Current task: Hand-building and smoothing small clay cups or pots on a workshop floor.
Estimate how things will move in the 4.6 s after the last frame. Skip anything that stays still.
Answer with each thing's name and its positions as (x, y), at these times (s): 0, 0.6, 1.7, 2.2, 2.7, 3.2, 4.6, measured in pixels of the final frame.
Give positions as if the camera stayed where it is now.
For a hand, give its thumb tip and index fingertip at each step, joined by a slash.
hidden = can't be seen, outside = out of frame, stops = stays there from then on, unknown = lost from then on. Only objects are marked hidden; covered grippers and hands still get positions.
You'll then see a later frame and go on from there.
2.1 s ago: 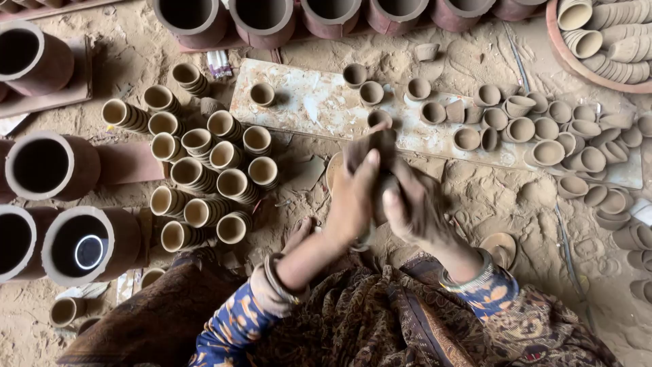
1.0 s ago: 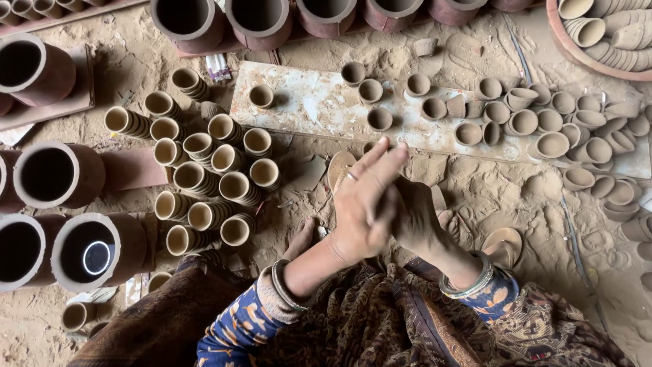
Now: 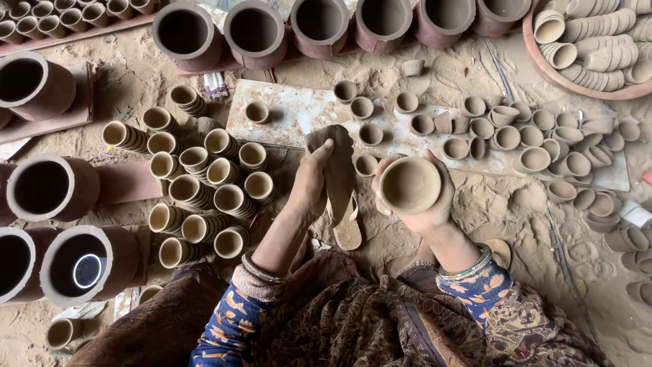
small ribbed clay cup: (411, 186) (400, 160) hidden (388, 189) (391, 160) (383, 146) (371, 161)
sheet of sandpaper: (336, 163) (340, 167) (355, 184) (323, 142) (339, 162) (341, 164) (340, 172)
left hand: (329, 142)/(342, 137) (328, 143)/(345, 139) (425, 215)/(419, 157) (327, 148)/(322, 112) (323, 145)/(341, 119) (321, 145)/(346, 123) (311, 152)/(354, 139)
right hand: (434, 153)/(383, 174) (438, 143)/(399, 138) (400, 174)/(382, 179) (416, 166)/(380, 159) (416, 150)/(391, 136) (411, 149)/(374, 142) (370, 182)/(368, 156)

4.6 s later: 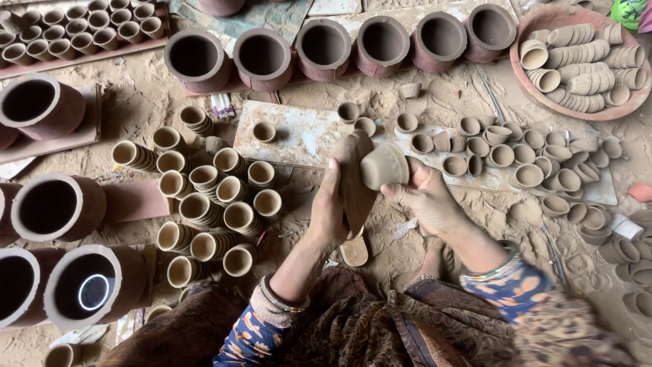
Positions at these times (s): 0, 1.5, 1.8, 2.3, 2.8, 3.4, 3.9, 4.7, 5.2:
small ribbed clay cup: (384, 168) (400, 208) (374, 211) (368, 215) (366, 223) (369, 218) (400, 220) (409, 216) (391, 239)
sheet of sandpaper: (356, 178) (372, 207) (345, 205) (340, 216) (342, 208) (342, 214) (340, 191) (385, 223) (375, 212)
left hand: (330, 159)/(367, 148) (397, 228)/(372, 184) (350, 216)/(344, 175) (350, 233)/(341, 204) (336, 211)/(339, 180) (345, 225)/(337, 189) (312, 173)/(340, 155) (399, 231)/(401, 198) (371, 210)/(383, 205)
right hand: (384, 188)/(381, 164) (408, 230)/(419, 243) (389, 228)/(377, 230) (373, 236)/(364, 232) (367, 238)/(362, 243) (386, 238)/(369, 236) (405, 244)/(402, 237) (424, 242)/(422, 248) (403, 261)/(402, 255)

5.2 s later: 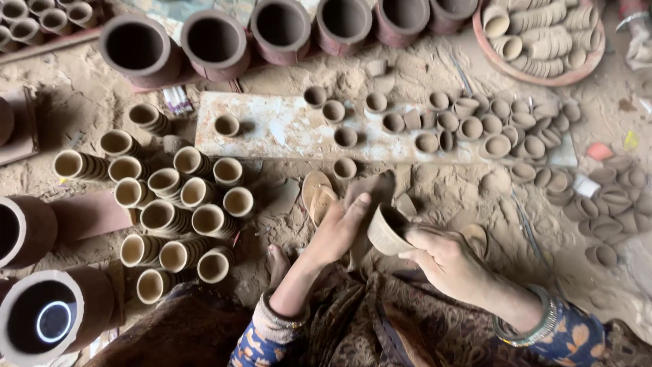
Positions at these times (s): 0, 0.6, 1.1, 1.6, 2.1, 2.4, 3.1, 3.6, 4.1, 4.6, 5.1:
small ribbed clay cup: (389, 230) (396, 216) (401, 221) (395, 219) (400, 224) (403, 227) (409, 230) (405, 224) (412, 221) (415, 208) (419, 194)
sheet of sandpaper: (369, 204) (380, 215) (382, 234) (364, 196) (374, 223) (393, 252) (397, 209) (384, 233) (374, 218) (385, 213) (348, 195)
left hand: (366, 203)/(375, 195) (395, 218)/(386, 178) (364, 198)/(386, 184) (352, 194)/(363, 168) (394, 212)/(396, 174) (383, 199)/(410, 193) (420, 234)/(415, 194) (380, 205)/(398, 201) (410, 230)/(398, 189) (415, 234)/(412, 196) (330, 182)/(344, 166)
right hand: (404, 250)/(402, 245) (411, 237)/(407, 244) (405, 223)/(402, 220) (405, 244)/(398, 227) (408, 240)/(416, 244) (406, 242)/(403, 224) (408, 244)/(415, 240) (409, 235)/(413, 236) (410, 239)/(407, 234) (419, 233)/(421, 231) (441, 195)/(425, 187)

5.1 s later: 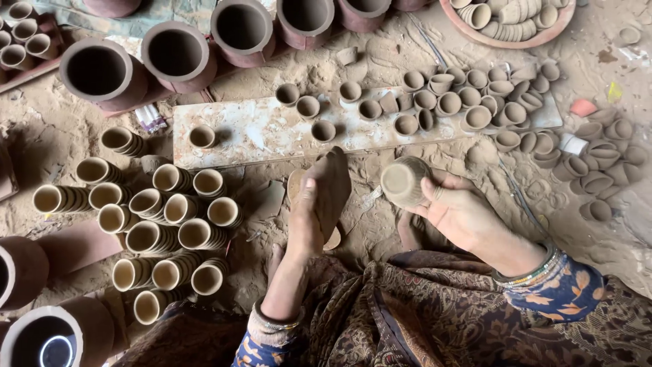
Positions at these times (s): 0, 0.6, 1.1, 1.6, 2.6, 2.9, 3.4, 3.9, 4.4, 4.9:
small ribbed clay cup: (404, 181) (403, 181) (404, 183) (405, 182) (394, 203) (390, 199) (397, 194) (374, 166) (227, 130) (198, 130)
sheet of sandpaper: (332, 191) (332, 185) (369, 194) (368, 199) (360, 204) (327, 179) (324, 292) (369, 228) (268, 161) (235, 150)
left hand: (311, 181)/(326, 161) (316, 183)/(327, 160) (398, 219)/(392, 187) (399, 225)/(394, 195) (372, 193)/(371, 166) (315, 177)/(310, 148) (340, 249)/(350, 226) (370, 191)/(375, 183) (239, 149)/(237, 142) (209, 144)/(199, 135)
right hand: (427, 180)/(409, 173) (429, 179)/(412, 170) (420, 185)/(407, 180) (420, 189)/(407, 183) (413, 200)/(397, 196) (405, 218)/(404, 221) (413, 221)/(409, 215) (442, 177)/(443, 158) (367, 190)/(364, 184) (361, 180)/(358, 176)

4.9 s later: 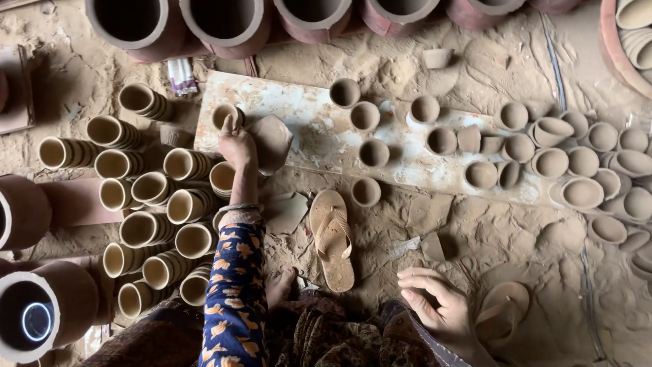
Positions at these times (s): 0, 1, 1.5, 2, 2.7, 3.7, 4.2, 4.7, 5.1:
sheet of sandpaper: (269, 143) (364, 237) (401, 271) (399, 268) (403, 268) stops
short stack of clay cups: (223, 177) (223, 177) (246, 159) (240, 178) (235, 176) (231, 178) (234, 183) (239, 181) (249, 182)
left hand: (239, 130)/(230, 115) (364, 198)/(366, 197) (244, 150)/(226, 144) (227, 174)/(234, 163) (238, 172)/(245, 166) (229, 172)/(239, 164) (231, 174)/(240, 167) (236, 172)/(246, 166) (251, 165)/(259, 163)
right hand: (405, 290)/(403, 282) (423, 270)/(430, 247) (413, 267)/(408, 251) (409, 267)/(407, 255) (414, 266)/(412, 253) stops

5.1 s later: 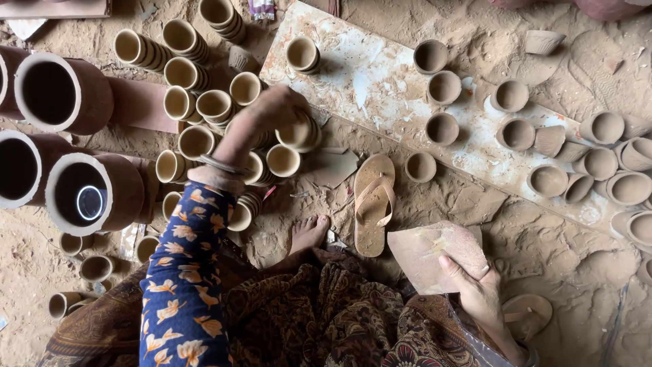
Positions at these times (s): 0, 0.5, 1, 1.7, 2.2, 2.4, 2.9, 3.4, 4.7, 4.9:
short stack of clay cups: (297, 131) (319, 169) (313, 171) stops
tall stack of clay cups: (247, 89) (247, 89) (244, 94) (241, 99) (243, 100) (247, 99) (240, 104) (251, 105) (258, 100) (256, 99)
left hand: (302, 114)/(311, 114) (330, 155)/(340, 155) (245, 90)/(269, 86) (239, 90)/(255, 79) (237, 92)/(241, 90) (241, 96)/(245, 89) (243, 101)/(265, 99) (242, 103)/(266, 97) (252, 102)/(261, 85) (246, 93)/(253, 86)
right hand: (445, 261)/(448, 246) (447, 263)/(450, 248) (443, 258)/(445, 244) (439, 257)/(443, 244) stops

